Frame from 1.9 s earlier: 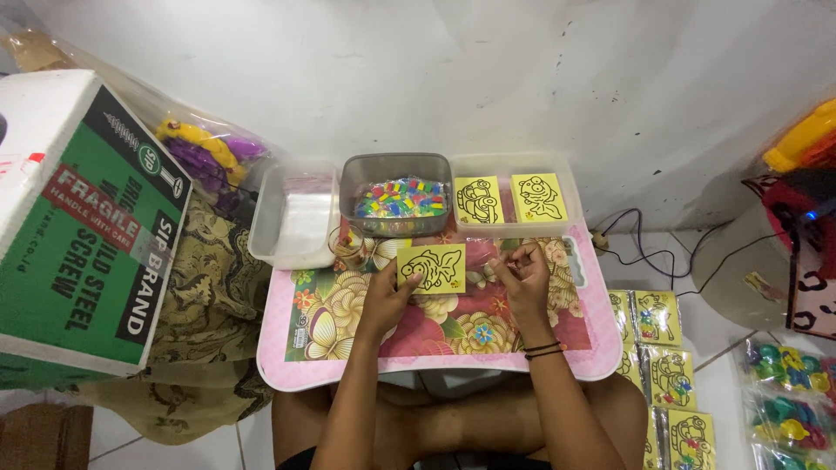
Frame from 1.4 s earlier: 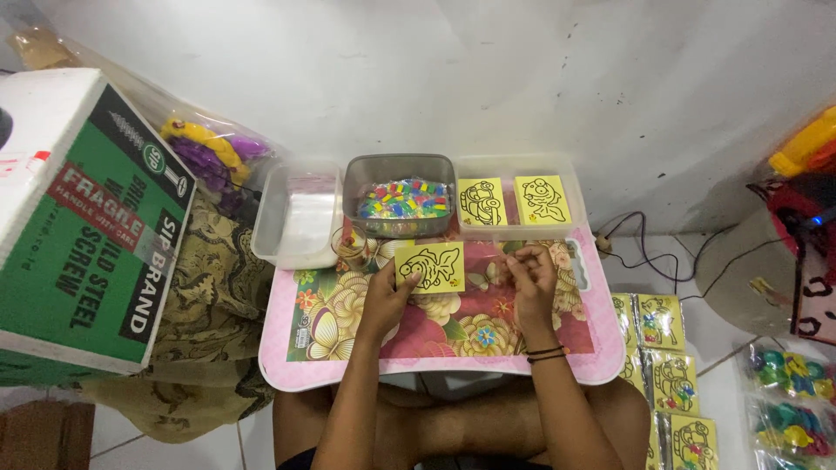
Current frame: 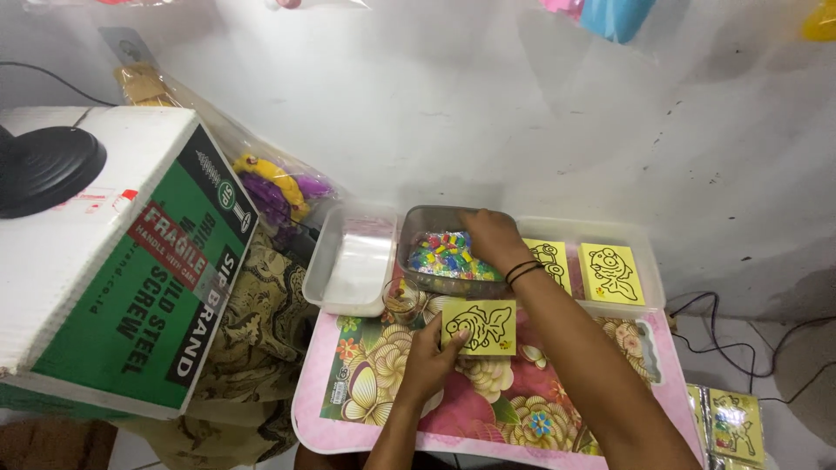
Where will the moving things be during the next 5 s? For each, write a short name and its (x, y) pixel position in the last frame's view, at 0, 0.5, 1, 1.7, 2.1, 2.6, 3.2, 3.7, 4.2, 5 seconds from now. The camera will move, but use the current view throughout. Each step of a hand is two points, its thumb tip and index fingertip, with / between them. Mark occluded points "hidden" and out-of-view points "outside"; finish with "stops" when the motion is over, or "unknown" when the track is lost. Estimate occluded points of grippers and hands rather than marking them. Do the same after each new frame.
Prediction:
yellow fish picture card in clear plastic sleeve: (479, 326) (478, 331) (482, 344) (487, 352) (498, 361) (498, 364) (497, 364) (497, 363) (488, 349) (480, 339)
small strip packet of multicoloured sand: hidden (553, 276) (535, 336) (498, 342) (492, 346) (491, 347) (488, 344) (484, 343) (470, 334) (461, 326)
left hand: (468, 330)/(469, 317) (471, 334)/(468, 334) (472, 345)/(471, 335) (480, 353)/(479, 344) (475, 351)/(466, 369) (481, 354)/(478, 371) (483, 349)/(467, 376) (481, 348)/(462, 376) (474, 337)/(467, 363) (461, 331)/(463, 349)
right hand: (488, 241)/(467, 228) (571, 268)/(574, 260) (555, 341)/(561, 329) (503, 343)/(514, 331) (500, 351)/(520, 350) (505, 353)/(506, 345) (499, 348)/(509, 345) (504, 349)/(512, 345) (561, 320)/(550, 330) (563, 303)/(557, 294)

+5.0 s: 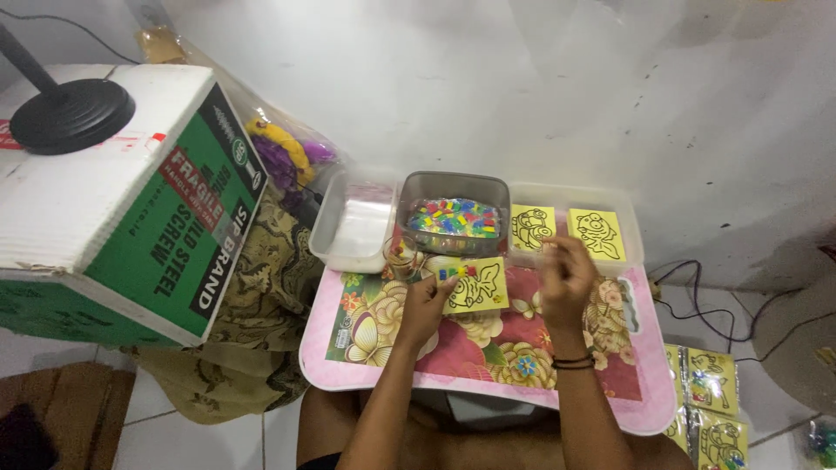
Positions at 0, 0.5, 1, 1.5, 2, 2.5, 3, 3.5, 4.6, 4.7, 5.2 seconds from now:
small thin plastic stick: hidden hidden hidden (403, 242) (438, 212) (593, 268) (568, 287) (562, 286) (540, 286) (541, 284) hidden
right hand: (547, 245)/(542, 238) (407, 274)/(394, 265) (408, 263)/(402, 263) (413, 246)/(407, 246) (442, 223)/(436, 218) (584, 264)/(585, 268) (564, 287)/(567, 286) (558, 291)/(562, 289) (543, 291)/(542, 280) (547, 288)/(545, 277) (499, 300)/(499, 290)

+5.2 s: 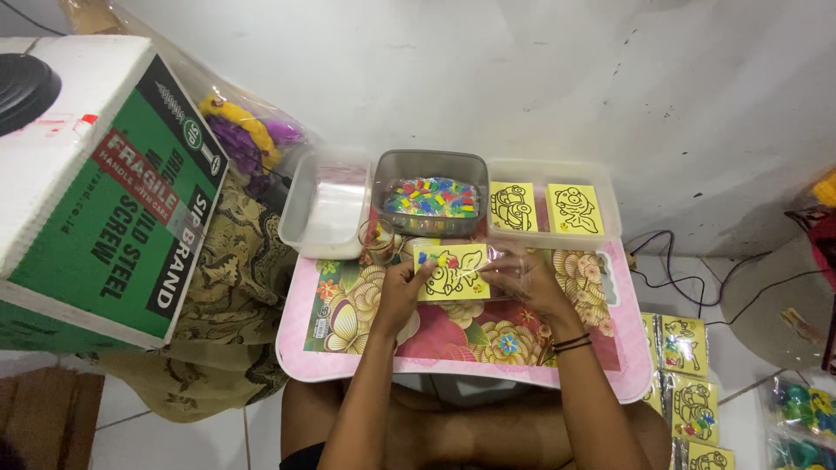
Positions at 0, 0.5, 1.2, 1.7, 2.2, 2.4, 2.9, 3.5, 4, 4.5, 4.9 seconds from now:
yellow fish picture card in clear plastic sleeve: (452, 272) (456, 273) (459, 277) (457, 272) (450, 256) (477, 265) (469, 292) stops
small strip packet of multicoloured sand: (438, 260) (440, 258) (444, 262) (440, 259) (427, 251) (459, 265) (451, 306) (449, 308) (448, 308) (450, 303) (454, 307)
left hand: (434, 261)/(432, 281) (438, 265)/(437, 284) (453, 276)/(441, 290) (449, 272)/(441, 283) (437, 259)/(442, 274) (462, 286)/(453, 296) (458, 284)/(445, 239) (456, 287)/(447, 245) (456, 287)/(448, 248) (455, 281)/(444, 239) (443, 266)/(434, 234)
right hand: (478, 280)/(477, 270) (477, 272)/(477, 261) (474, 280)/(474, 269) (486, 260)/(479, 262) (493, 271)/(510, 224) (490, 267)/(532, 224) (486, 270)/(510, 223) (499, 258)/(506, 253) (509, 249)/(507, 258) (488, 272)/(511, 229) (486, 275)/(504, 226)

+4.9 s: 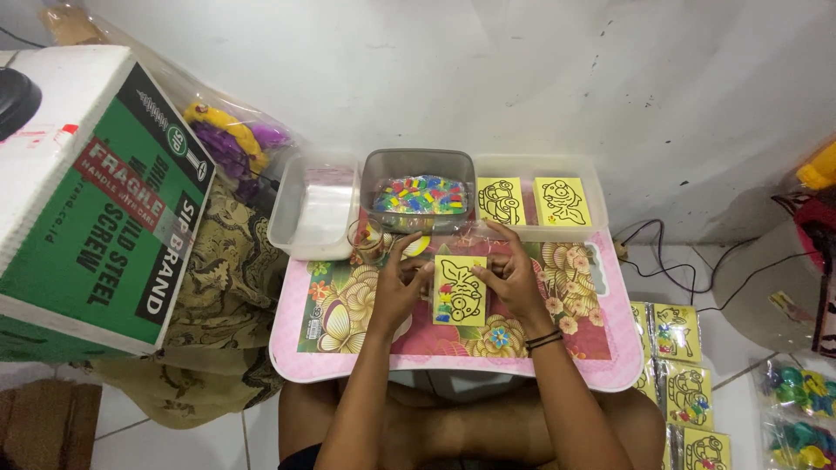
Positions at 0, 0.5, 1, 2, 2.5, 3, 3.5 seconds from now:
left hand: (431, 264)/(422, 232) (432, 266)/(431, 242) (432, 265)/(435, 259) (435, 262)/(438, 268) (434, 278)/(438, 255) (433, 269)/(438, 271) (430, 267)/(437, 272)
right hand: (474, 270)/(490, 221) (470, 271)/(477, 238) (470, 268)/(472, 258) (480, 258)/(477, 268) (484, 254)/(480, 264) (481, 255)/(478, 263) (481, 256)/(477, 253)

